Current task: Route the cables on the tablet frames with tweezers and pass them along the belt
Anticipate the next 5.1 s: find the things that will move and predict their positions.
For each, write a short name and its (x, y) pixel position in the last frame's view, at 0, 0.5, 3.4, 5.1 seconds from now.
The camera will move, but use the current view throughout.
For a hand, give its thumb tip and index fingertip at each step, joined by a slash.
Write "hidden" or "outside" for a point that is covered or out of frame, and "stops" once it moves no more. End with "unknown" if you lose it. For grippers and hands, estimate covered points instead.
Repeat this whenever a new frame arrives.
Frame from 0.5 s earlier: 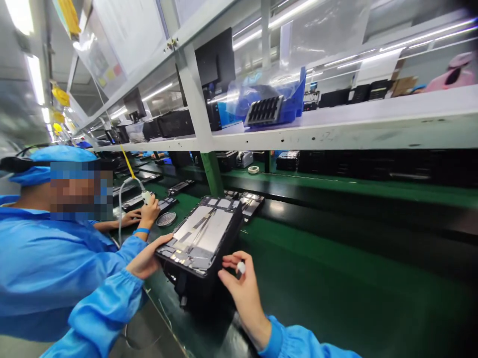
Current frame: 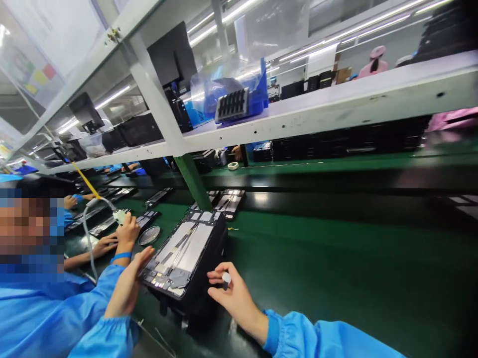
black tweezers with white tape: (226, 279) (470, 266) hidden hidden
black tablet frame with silver panels: (466, 206) (466, 206) hidden (326, 253)
left hand: (145, 253)/(155, 253) (331, 311)/(339, 295) (255, 303)/(245, 274) unknown
right hand: (210, 292)/(220, 274) (445, 259)/(454, 255) unknown

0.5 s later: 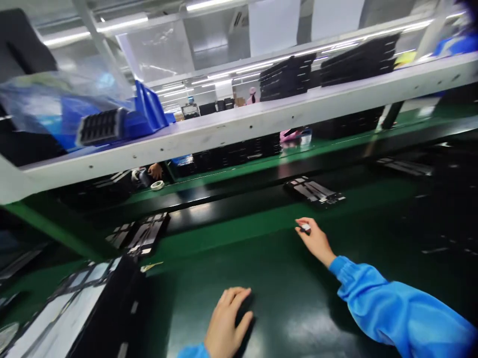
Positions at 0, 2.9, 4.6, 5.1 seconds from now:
black tablet frame with silver panels: (315, 191) hidden (248, 250) (251, 271)
left hand: (248, 312)/(252, 292) outside/(160, 332) unknown

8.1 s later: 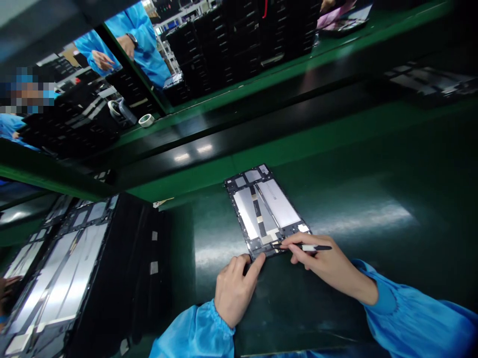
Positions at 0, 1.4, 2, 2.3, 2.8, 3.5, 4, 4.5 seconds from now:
black tweezers with white tape: (308, 248) (312, 280) (271, 216) (271, 218) (270, 219) (278, 214) (290, 222) (290, 222)
left hand: (252, 268)/(262, 254) (280, 307)/(300, 307) (255, 266)/(260, 260) (255, 267)/(260, 261) (255, 267)/(260, 259) (252, 268)/(262, 256) (254, 267)/(263, 256) (259, 263)/(270, 251)
right hand: (287, 245)/(280, 250) (295, 291)/(303, 294) (256, 232)/(265, 232) (256, 233)/(263, 233) (255, 234)/(262, 235) (262, 229)/(270, 231) (271, 231)/(280, 237) (272, 230)/(283, 238)

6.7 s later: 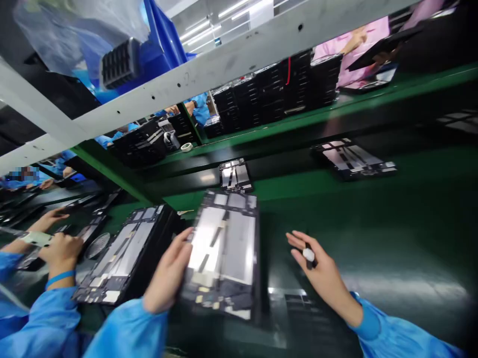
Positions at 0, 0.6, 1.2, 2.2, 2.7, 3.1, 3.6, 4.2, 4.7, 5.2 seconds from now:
black tweezers with white tape: (308, 256) (327, 254) (288, 277) (286, 281) (285, 282) (306, 286) (317, 283) (306, 286) (311, 286) (302, 285)
black tablet frame with silver panels: (223, 254) (280, 238) stops
left hand: (192, 241)/(191, 230) (268, 278)/(273, 264) (268, 278)/(268, 268) (265, 281)/(267, 280) (256, 286)/(269, 278) (259, 286)/(270, 277) (257, 286)/(269, 278) (263, 296)/(273, 287) (276, 332)/(283, 318) (279, 335)/(286, 320)
right hand: (292, 251)/(291, 235) (307, 244)/(307, 228) (274, 270)/(265, 263) (278, 275)/(264, 262) (278, 273)/(263, 259) (289, 282)/(278, 269) (299, 275)/(294, 278) (284, 281)/(281, 281) (290, 288)/(295, 292) (284, 292)/(290, 297)

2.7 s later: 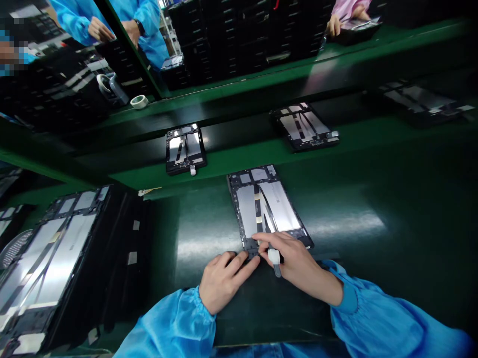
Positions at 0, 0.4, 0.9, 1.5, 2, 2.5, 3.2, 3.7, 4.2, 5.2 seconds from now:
black tweezers with white tape: (274, 258) (299, 260) (307, 254) (297, 260) (300, 256) (291, 257) (272, 219) (271, 220) (292, 226) (292, 226)
left hand: (244, 267)/(257, 255) (247, 265)/(257, 254) (244, 265)/(256, 254) (252, 275)/(262, 264) (266, 304)/(271, 289) (268, 305)/(274, 289) (246, 267)/(253, 260) (245, 266)/(254, 259) (244, 266)/(256, 256) (246, 264)/(260, 253)
right hand: (266, 248)/(250, 238) (280, 258)/(268, 246) (289, 249)/(282, 251) (275, 258)/(271, 256) (279, 262)/(284, 264) (273, 266)/(279, 269) (254, 233)/(261, 233) (255, 233)/(261, 234) (273, 231)/(280, 237) (273, 233)/(280, 239)

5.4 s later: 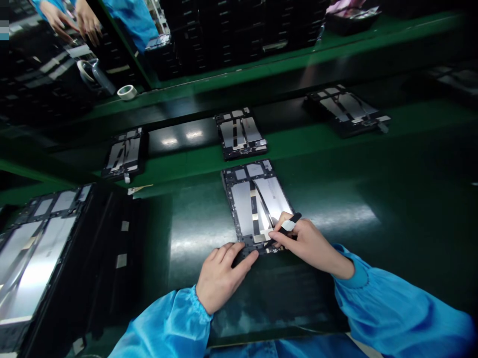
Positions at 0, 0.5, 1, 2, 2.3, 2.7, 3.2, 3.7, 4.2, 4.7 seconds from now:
black tweezers with white tape: (288, 225) (296, 219) (311, 220) (277, 163) (327, 239) (289, 272) (276, 273) (274, 274) (297, 274) (307, 270)
black tablet frame with silver panels: (257, 206) (257, 206) (241, 237) (151, 149) stops
black tablet frame with silver panels: (240, 133) (240, 133) (240, 133) (237, 153) (264, 214) (266, 224) (265, 221) (262, 220) (260, 217) (258, 217)
left hand: (244, 263)/(256, 252) (242, 264)/(252, 252) (196, 258)/(189, 234) (217, 180)/(212, 171) (242, 260)/(235, 228) (252, 265)/(253, 263) (248, 270)/(253, 263) (242, 276)/(255, 262) stops
right hand: (268, 231)/(274, 238) (276, 221)/(281, 227) (295, 214)/(278, 215) (263, 163)/(263, 153) (307, 233)/(302, 215) (273, 259)/(258, 249) (271, 257)/(248, 256) (269, 258)/(247, 253) (275, 269)/(268, 265) (281, 264)/(273, 261)

